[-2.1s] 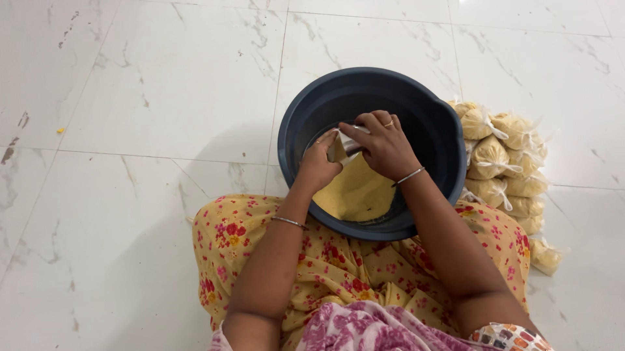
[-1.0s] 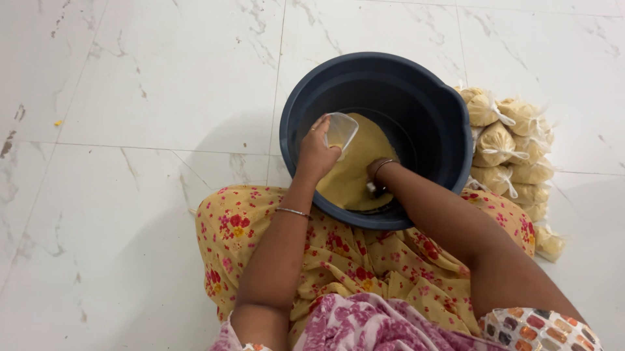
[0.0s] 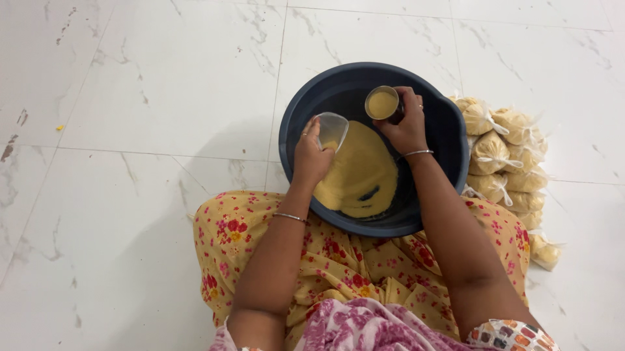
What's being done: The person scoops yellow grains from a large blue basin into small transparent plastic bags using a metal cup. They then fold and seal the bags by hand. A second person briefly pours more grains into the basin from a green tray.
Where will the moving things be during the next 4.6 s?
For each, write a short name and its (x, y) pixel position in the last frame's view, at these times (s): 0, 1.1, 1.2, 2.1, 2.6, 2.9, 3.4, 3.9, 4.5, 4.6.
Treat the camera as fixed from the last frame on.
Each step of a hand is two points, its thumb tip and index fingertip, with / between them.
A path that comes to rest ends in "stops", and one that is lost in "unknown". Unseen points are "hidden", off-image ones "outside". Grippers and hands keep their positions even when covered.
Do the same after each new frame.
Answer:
small metal cup: (384, 105) (346, 130) (358, 125) (369, 193) stops
small transparent plastic bag: (331, 134) (333, 144) (334, 142) (352, 149) (350, 149) (329, 149) (331, 170) (341, 151) (347, 158) (348, 160)
left hand: (329, 147)/(315, 115) (331, 153)/(324, 121) (331, 152)/(323, 120) (332, 157)/(332, 157) (336, 139)/(337, 152) (302, 118)/(309, 127) (333, 134)/(341, 135) (350, 154)/(346, 146) (340, 146)/(338, 148) (342, 146)/(339, 148)
right hand: (374, 120)/(390, 94) (357, 138)/(348, 113) (360, 143)/(359, 113) (367, 127)/(362, 122) (374, 124)/(369, 120) (356, 139)/(353, 133) (340, 144)/(334, 138) (353, 134)/(350, 129) stops

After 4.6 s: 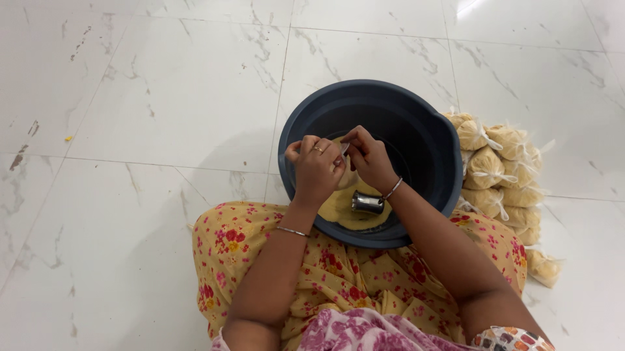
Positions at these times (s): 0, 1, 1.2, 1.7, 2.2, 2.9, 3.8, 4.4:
small transparent plastic bag: (347, 171) (340, 170) (339, 172) (334, 169) (342, 172) (339, 176) (566, 222) (553, 236)
left hand: (341, 156)/(338, 159) (336, 157)/(329, 156) (340, 161)/(331, 162) (336, 153)/(328, 156) (345, 155)/(336, 160) (338, 151)/(338, 152) (330, 140)/(331, 143) (331, 143)/(332, 147)
right hand: (348, 146)/(345, 143) (336, 164)/(333, 147) (339, 165)/(337, 148) (340, 162)/(339, 149) (351, 149)/(349, 146) (349, 172)/(347, 171) (592, 215)/(593, 213) (532, 261)/(544, 270)

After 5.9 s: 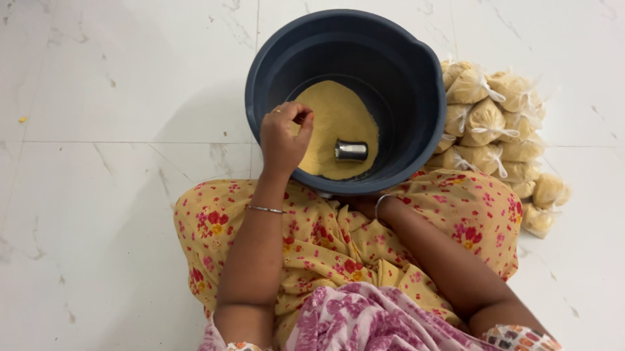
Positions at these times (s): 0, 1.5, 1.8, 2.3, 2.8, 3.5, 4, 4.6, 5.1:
small transparent plastic bag: hidden hidden (534, 168) (339, 130) (325, 110) (304, 92) (328, 100) (320, 101) (324, 110)
large blue basin: (345, 102) (346, 110) (347, 125) (349, 132) stops
left hand: (311, 114)/(310, 116) (373, 210)/(365, 191) (365, 220)/(354, 203) (330, 117)/(331, 115) (301, 122)/(316, 109) (312, 130)/(317, 92) (343, 146)/(357, 133) (351, 144)/(362, 117) (323, 130)/(329, 127)
right hand: (343, 200)/(339, 194) (536, 235)/(541, 239) (530, 166)/(536, 171) (338, 124)/(338, 119) (351, 96)/(342, 98) (315, 121)/(309, 117) (308, 116)/(327, 80) (304, 124)/(307, 94) (322, 138)/(319, 133)

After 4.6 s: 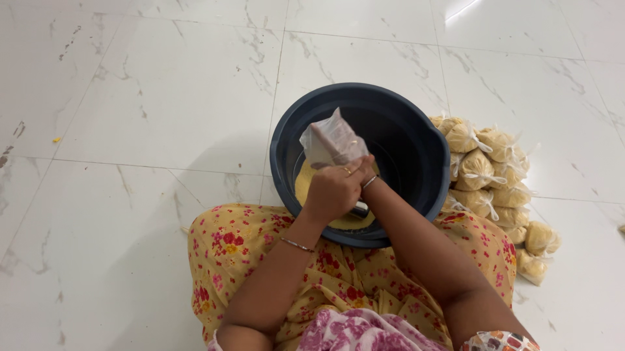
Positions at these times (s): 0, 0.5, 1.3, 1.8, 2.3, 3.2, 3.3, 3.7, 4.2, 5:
small metal cup: (359, 210) (359, 210) (348, 217) (351, 176) (346, 153) (335, 147) (337, 144) (334, 141) (364, 155) (353, 140)
small transparent plastic bag: (332, 139) (334, 148) (324, 133) (323, 135) (323, 140) (324, 158) (326, 158) (325, 161) (322, 152) (318, 151)
left hand: (359, 179)/(369, 155) (334, 165)/(340, 163) (310, 154)/(317, 138) (311, 157)/(316, 137) (309, 157)/(315, 131) (324, 169)/(320, 134) (324, 170)/(320, 135) (324, 171)/(318, 134) (320, 167)/(316, 132) (319, 165)/(310, 128)
right hand: (315, 160)/(319, 133) (330, 173)/(327, 169) (358, 223)/(346, 215) (352, 191)/(354, 183) (352, 166)/(350, 137) (346, 151)/(330, 129) (345, 146)/(329, 129) (342, 138)/(324, 132) (363, 159)/(363, 145) (347, 158)/(348, 130)

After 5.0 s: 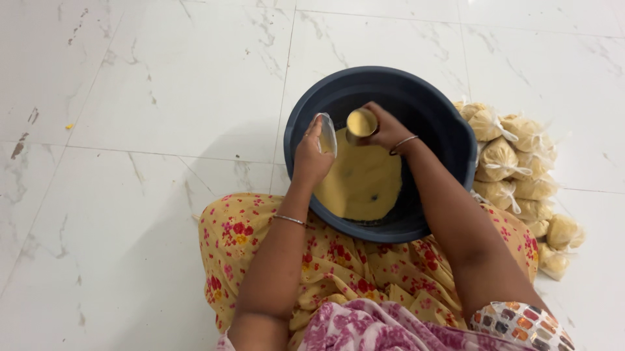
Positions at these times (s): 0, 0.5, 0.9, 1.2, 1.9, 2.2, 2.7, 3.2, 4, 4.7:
small metal cup: (361, 126) (356, 117) (348, 119) (344, 119) (361, 169) (361, 169) (361, 169) (361, 169) (361, 169) hidden
small transparent plastic bag: (326, 137) (327, 138) (329, 140) (330, 145) (340, 149) (345, 146) (344, 159) (339, 166) (351, 152) (358, 160)
left hand: (327, 152)/(318, 114) (328, 154)/(319, 115) (328, 157)/(323, 116) (327, 158)/(322, 118) (328, 163)/(340, 133) (332, 164)/(330, 163) (327, 128)/(328, 144) (337, 133)/(340, 142) (350, 150)/(347, 147) (354, 146)/(354, 147)
right hand: (356, 145)/(357, 116) (360, 132)/(355, 104) (350, 124)/(337, 111) (348, 123)/(336, 111) (345, 134)/(343, 126) (360, 123)/(354, 121) (375, 131)/(370, 129) (348, 166)/(342, 162) (357, 138)/(355, 135) (356, 136)/(352, 137)

